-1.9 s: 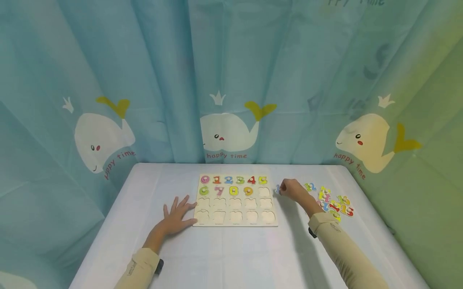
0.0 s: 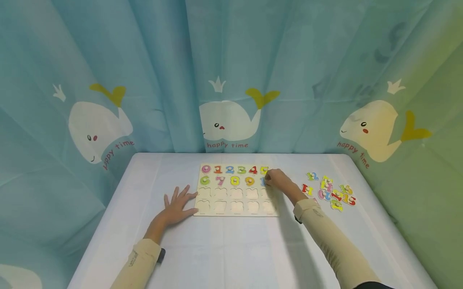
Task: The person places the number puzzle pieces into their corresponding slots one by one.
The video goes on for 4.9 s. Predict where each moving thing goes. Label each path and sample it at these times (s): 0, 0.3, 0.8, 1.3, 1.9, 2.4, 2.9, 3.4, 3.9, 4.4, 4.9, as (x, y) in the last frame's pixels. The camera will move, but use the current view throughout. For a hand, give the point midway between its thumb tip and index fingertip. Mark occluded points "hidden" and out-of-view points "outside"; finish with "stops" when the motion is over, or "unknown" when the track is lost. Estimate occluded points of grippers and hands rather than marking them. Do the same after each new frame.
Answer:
yellow and red number 11 piece: (307, 189) (305, 189) (302, 187) (300, 186) (270, 184) (234, 191) (210, 193) (204, 192) stops
right hand: (266, 181) (279, 174) unknown

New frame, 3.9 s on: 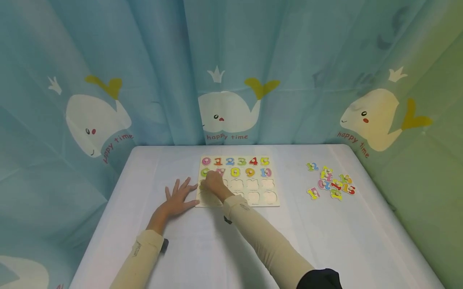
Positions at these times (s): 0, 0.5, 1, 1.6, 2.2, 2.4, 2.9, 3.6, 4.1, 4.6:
green and blue number 12 piece: (313, 166) (313, 166) (313, 166) (313, 166) (308, 166) (307, 166) (304, 167) (276, 163) (258, 168) (233, 185)
right hand: (205, 184) (205, 182) (227, 169) (269, 166) (310, 166) (310, 170) (309, 168) (278, 164) (260, 169) (234, 185)

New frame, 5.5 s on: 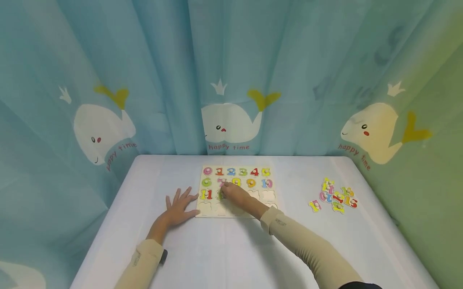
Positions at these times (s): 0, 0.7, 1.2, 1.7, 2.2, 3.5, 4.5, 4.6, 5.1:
yellow and green number 13 piece: (328, 182) (328, 182) (328, 182) (328, 182) (328, 182) (326, 186) (320, 185) (319, 183) (312, 174)
right hand: (223, 194) (220, 194) (222, 193) (257, 182) (291, 184) (332, 186) (323, 184) (322, 184) (315, 173)

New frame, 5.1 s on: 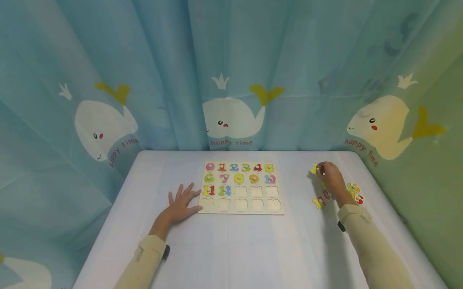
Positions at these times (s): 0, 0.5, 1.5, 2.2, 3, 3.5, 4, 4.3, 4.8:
yellow and green number 13 piece: (316, 170) (290, 170) (240, 191) stops
yellow and pink number 14 piece: (329, 186) (329, 186) (329, 186) (329, 186) (329, 186) (329, 186) (326, 186) (325, 187) (292, 183)
right hand: (319, 170) (291, 172) (242, 191) (239, 190) (258, 187) (285, 184) (327, 185) (328, 187) (294, 183)

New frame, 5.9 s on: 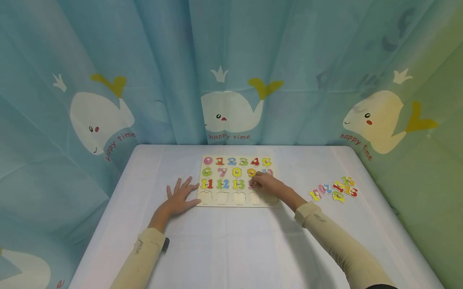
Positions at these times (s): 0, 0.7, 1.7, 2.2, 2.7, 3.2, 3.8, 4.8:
yellow and red number 15 piece: (352, 190) (352, 190) hidden hidden hidden (343, 177) (285, 182) (270, 184)
right hand: (252, 187) (264, 181) (337, 179) (351, 186) unknown

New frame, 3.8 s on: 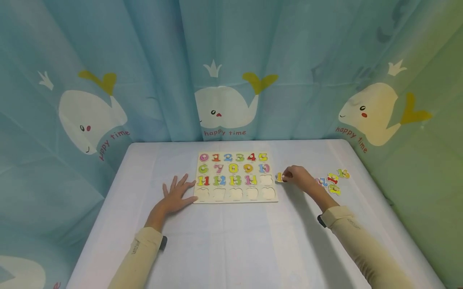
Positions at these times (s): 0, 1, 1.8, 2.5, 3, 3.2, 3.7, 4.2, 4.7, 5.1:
yellow and red number 15 piece: (281, 177) (266, 180) stops
yellow and green number 16 piece: (344, 173) (344, 173) (340, 174) (336, 164) (283, 166) (256, 175) (218, 196) (202, 194) stops
right hand: (284, 178) (274, 175) (338, 172) (338, 166) (285, 166) (257, 178) (219, 197) (203, 194) (201, 194) (205, 193)

